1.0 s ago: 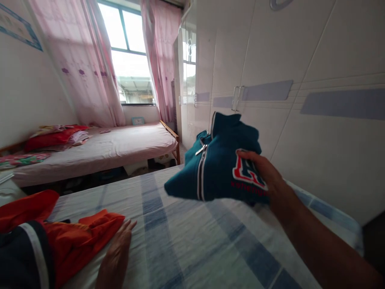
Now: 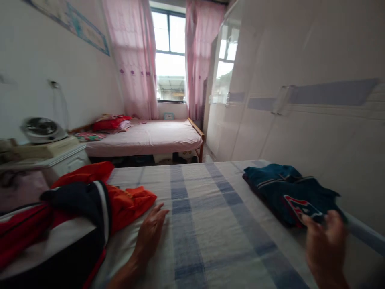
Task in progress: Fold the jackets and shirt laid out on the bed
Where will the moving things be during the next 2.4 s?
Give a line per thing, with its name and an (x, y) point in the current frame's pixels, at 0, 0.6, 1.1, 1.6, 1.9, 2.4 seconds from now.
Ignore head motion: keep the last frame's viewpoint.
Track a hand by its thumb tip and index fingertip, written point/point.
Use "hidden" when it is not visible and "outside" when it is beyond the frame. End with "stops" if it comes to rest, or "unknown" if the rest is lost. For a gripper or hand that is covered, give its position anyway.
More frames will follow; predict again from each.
red, white and navy track jacket: (51, 233) (51, 233) outside outside (112, 283) outside
left hand: (164, 212)/(170, 211) (164, 212)/(171, 214) (96, 210)/(85, 194) (106, 198)/(116, 178) outside/(203, 257) outside
right hand: (301, 213)/(320, 207) (212, 229)/(209, 224) (212, 229)/(208, 225) (212, 229)/(208, 226) (214, 230)/(208, 226) (199, 242)/(190, 229)

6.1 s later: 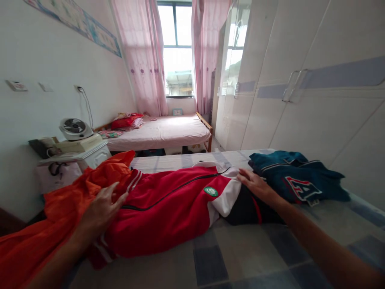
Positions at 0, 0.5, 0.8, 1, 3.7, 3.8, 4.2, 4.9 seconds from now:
red, white and navy track jacket: (183, 205) (185, 207) (202, 241) (210, 244) (208, 194) (208, 197) (206, 217) (203, 212)
left hand: (128, 191)/(119, 182) (131, 219)/(129, 209) (105, 246)/(111, 228) unknown
right hand: (237, 172)/(237, 166) (251, 197)/(247, 196) (305, 207)/(293, 201) (292, 208)/(283, 205) (303, 182)/(290, 175) (315, 189)/(301, 181) (289, 210)/(281, 206) (278, 212)/(287, 199)

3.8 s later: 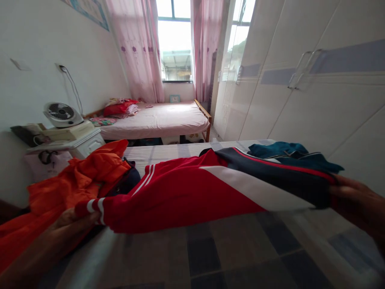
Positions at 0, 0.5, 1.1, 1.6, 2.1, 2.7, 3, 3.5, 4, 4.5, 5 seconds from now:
red, white and navy track jacket: (205, 191) (202, 210) (198, 204) (195, 210) (194, 216) (191, 204) (191, 205) (192, 204) (190, 208) (190, 206) (192, 204)
left hand: (103, 211)/(108, 205) (111, 229)/(115, 226) (132, 213)/(125, 209) (118, 217)/(119, 203) (147, 179)/(153, 174) (134, 158)/(134, 161) (140, 163)/(142, 164) (177, 214)/(184, 200) (175, 193)/(180, 188) (180, 199)/(183, 192) (201, 209)/(209, 203)
right hand: (317, 184)/(302, 174) (287, 204)/(278, 199) (274, 205)/(283, 191) (279, 202)/(273, 189) (216, 160)/(207, 156) (211, 154)/(208, 155) (210, 154)/(205, 147) (233, 154)/(236, 155) (220, 149)/(218, 145) (240, 149)/(238, 149) (234, 155)/(229, 154)

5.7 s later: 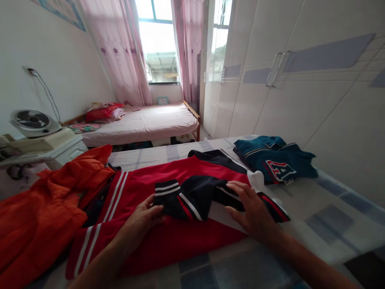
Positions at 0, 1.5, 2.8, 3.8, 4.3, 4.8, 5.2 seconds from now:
red, white and navy track jacket: (183, 209) (187, 204) (183, 206) (184, 216) (186, 218) (189, 217) (189, 216)
left hand: (168, 207)/(167, 194) (118, 214)/(127, 210) (137, 172)/(140, 167) (108, 200)/(121, 193) (97, 215)/(114, 211) (123, 190)/(125, 195) (112, 186)/(116, 191)
right hand: (228, 205)/(225, 185) (248, 197)/(242, 194) (217, 153)/(215, 147) (245, 170)/(241, 168) (252, 192)/(243, 190) (222, 163)/(215, 159) (222, 164)/(220, 164)

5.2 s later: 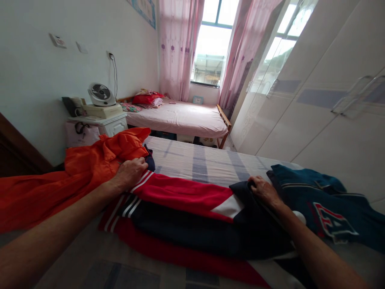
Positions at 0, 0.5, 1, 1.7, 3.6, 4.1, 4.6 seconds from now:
red, white and navy track jacket: (203, 225) (202, 224) (199, 223) (197, 222) (208, 223) (205, 220) (265, 239)
left hand: (146, 166)/(146, 172) (167, 198)/(170, 189) (177, 200)/(177, 185) (157, 185)/(155, 182) (142, 188)/(138, 196) unknown
right hand: (251, 184)/(247, 183) (255, 172)/(249, 163) (269, 208)/(260, 201) (256, 189)/(253, 183) unknown

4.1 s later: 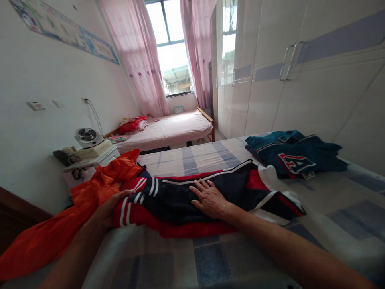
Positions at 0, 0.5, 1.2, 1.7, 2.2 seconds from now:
red, white and navy track jacket: (202, 201) (239, 192) (241, 197) (243, 199) (246, 200)
right hand: (191, 203)/(189, 189) (272, 153)/(251, 163) (287, 187)/(275, 175) (253, 163)/(254, 157) (268, 164)/(263, 160)

